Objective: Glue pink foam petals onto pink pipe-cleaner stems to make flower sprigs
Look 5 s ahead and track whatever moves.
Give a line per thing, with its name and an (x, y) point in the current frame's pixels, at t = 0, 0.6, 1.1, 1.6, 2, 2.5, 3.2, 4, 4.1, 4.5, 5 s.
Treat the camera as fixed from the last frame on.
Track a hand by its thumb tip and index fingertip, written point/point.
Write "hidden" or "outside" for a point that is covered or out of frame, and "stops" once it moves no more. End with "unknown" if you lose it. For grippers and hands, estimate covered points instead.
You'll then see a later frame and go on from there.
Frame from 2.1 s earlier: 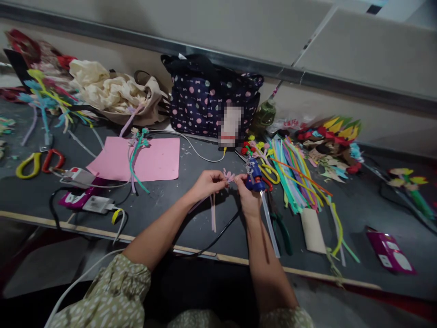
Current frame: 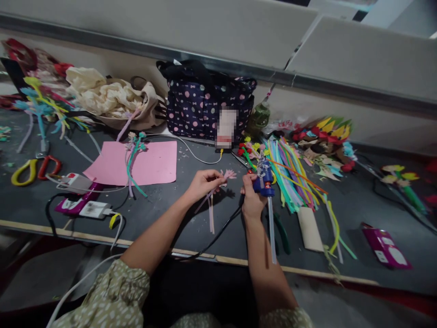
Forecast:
blue hot glue gun: (264, 182) (259, 181) (250, 179) (232, 182) (232, 182) (232, 183) (231, 183) stops
pipe-cleaner sprig with pink flower: (214, 189) (215, 182) (211, 179) (210, 177) (211, 176) (213, 176) (209, 176) (212, 175) (212, 175) (212, 175) (215, 174)
left hand: (227, 180)/(224, 182) (219, 173)/(219, 174) (214, 168)/(213, 170) (213, 168)/(211, 169) (212, 166)/(211, 168) (214, 167)/(211, 166) (211, 166)/(210, 167) (214, 168)/(212, 168) stops
right hand: (245, 176)/(246, 178) (240, 176)/(243, 179) (233, 178)/(235, 180) (215, 185)/(218, 184) stops

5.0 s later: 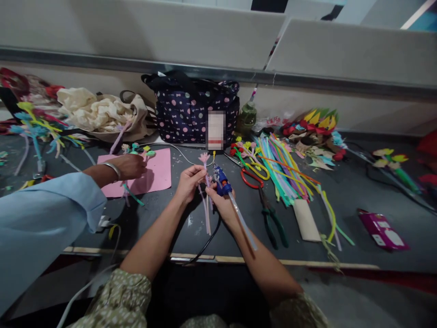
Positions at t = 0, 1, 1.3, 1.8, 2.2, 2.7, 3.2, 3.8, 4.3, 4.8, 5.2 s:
blue hot glue gun: (221, 183) (224, 182) (232, 180) (247, 178) (265, 189) (256, 193) (257, 192) (258, 193) (257, 194) (258, 196) (262, 193)
pipe-cleaner sprig with pink flower: (207, 177) (204, 177) (201, 171) (202, 175) (201, 182) (212, 183) (219, 185) (216, 188) (216, 187) (216, 187) (210, 176)
left hand: (207, 172)/(205, 171) (207, 171)/(205, 173) (204, 162)/(203, 165) (207, 161)/(207, 163) (211, 166)/(207, 170) (219, 167)/(216, 173) (225, 167)/(221, 174) (226, 170)/(221, 177) (225, 168)/(223, 175) (225, 168)/(223, 173) (219, 164)/(219, 169)
right hand: (208, 188)/(212, 188) (210, 186)/(213, 187) (220, 181)/(218, 184) (237, 180)/(234, 182) (250, 192)/(239, 196) (237, 195)/(232, 200) (240, 194)/(236, 200) (241, 197)/(237, 202) (241, 197)/(237, 202) (241, 198)/(236, 205) (245, 197)/(239, 205)

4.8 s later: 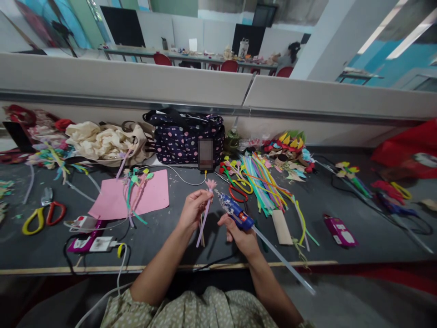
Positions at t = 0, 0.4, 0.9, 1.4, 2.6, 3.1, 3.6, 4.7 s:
pipe-cleaner sprig with pink flower: (207, 209) (202, 202) (199, 205) (188, 201) (152, 205) (150, 200) (149, 199) (151, 205)
left hand: (213, 194)/(212, 197) (208, 193)/(208, 195) (201, 193)/(201, 193) (192, 191)/(193, 193) (155, 197)/(152, 201) (154, 197)/(152, 197) (169, 204)/(166, 205) unknown
right hand: (224, 218)/(222, 221) (227, 216)/(224, 222) (227, 216)/(224, 221) (228, 214)/(227, 218) (233, 212)/(234, 215) (234, 213)/(235, 216) (229, 213)/(230, 217) (229, 214)/(229, 217)

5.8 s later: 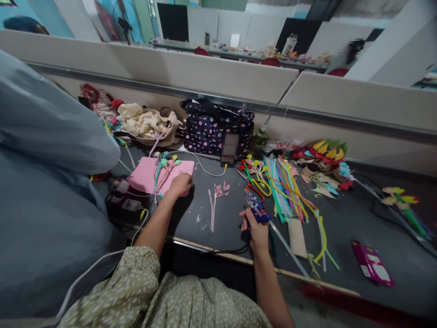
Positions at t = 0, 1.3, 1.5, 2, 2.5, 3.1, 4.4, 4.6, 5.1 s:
blue hot glue gun: (257, 209) (263, 224) (255, 205) (246, 190) (241, 191) (244, 191) stops
lilac-pink pipe-cleaner stem: (211, 207) (207, 213) (208, 213) (206, 217) (203, 207) (203, 207) (203, 207) (203, 205) (198, 203)
pale pink pipe-cleaner stem: (214, 212) (214, 212) (214, 212) (210, 216) (204, 210) stops
left hand: (192, 184)/(192, 184) (214, 184)/(216, 183) (215, 187)/(214, 187) (216, 202)/(213, 201) (216, 187)/(218, 179) (210, 178)/(208, 178) (211, 181)/(208, 183) (214, 185)/(208, 187) (211, 189)/(209, 191)
right hand: (247, 210)/(246, 213) (250, 219)/(248, 221) (243, 204)/(240, 208) (237, 188)/(231, 195) (233, 190)/(229, 197) (236, 189)/(232, 195) stops

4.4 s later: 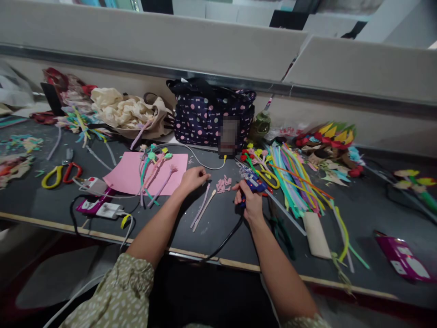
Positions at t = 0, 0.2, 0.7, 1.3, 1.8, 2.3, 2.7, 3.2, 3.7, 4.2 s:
blue hot glue gun: (253, 185) (252, 184) (252, 184) (249, 185) (250, 186) (249, 185) (251, 183) (234, 182) (250, 183) (249, 183)
lilac-pink pipe-cleaner stem: (201, 205) (201, 204) (194, 202) (200, 197) (201, 197) (203, 197) (204, 196) (205, 186) (216, 192) (222, 192)
small pink foam petal: hidden hidden hidden (228, 186) (229, 187) (229, 188) (224, 183) (214, 167) (223, 173) (228, 177)
left hand: (208, 175)/(204, 178) (212, 179)/(205, 182) (208, 185)/(206, 187) (229, 186)/(225, 185) (231, 189)/(226, 192) (232, 188)/(226, 192) (228, 184)/(223, 186) (217, 171)/(214, 172) (225, 177)/(223, 178) (230, 182)/(228, 182)
right hand: (240, 181)/(237, 188) (240, 181)/(237, 188) (239, 181)/(237, 187) (232, 185)/(236, 185) (233, 185)/(237, 185) (233, 184)/(236, 186) (235, 183)/(238, 184) (229, 190)/(231, 186) (233, 183)/(239, 183) (232, 183)/(239, 183)

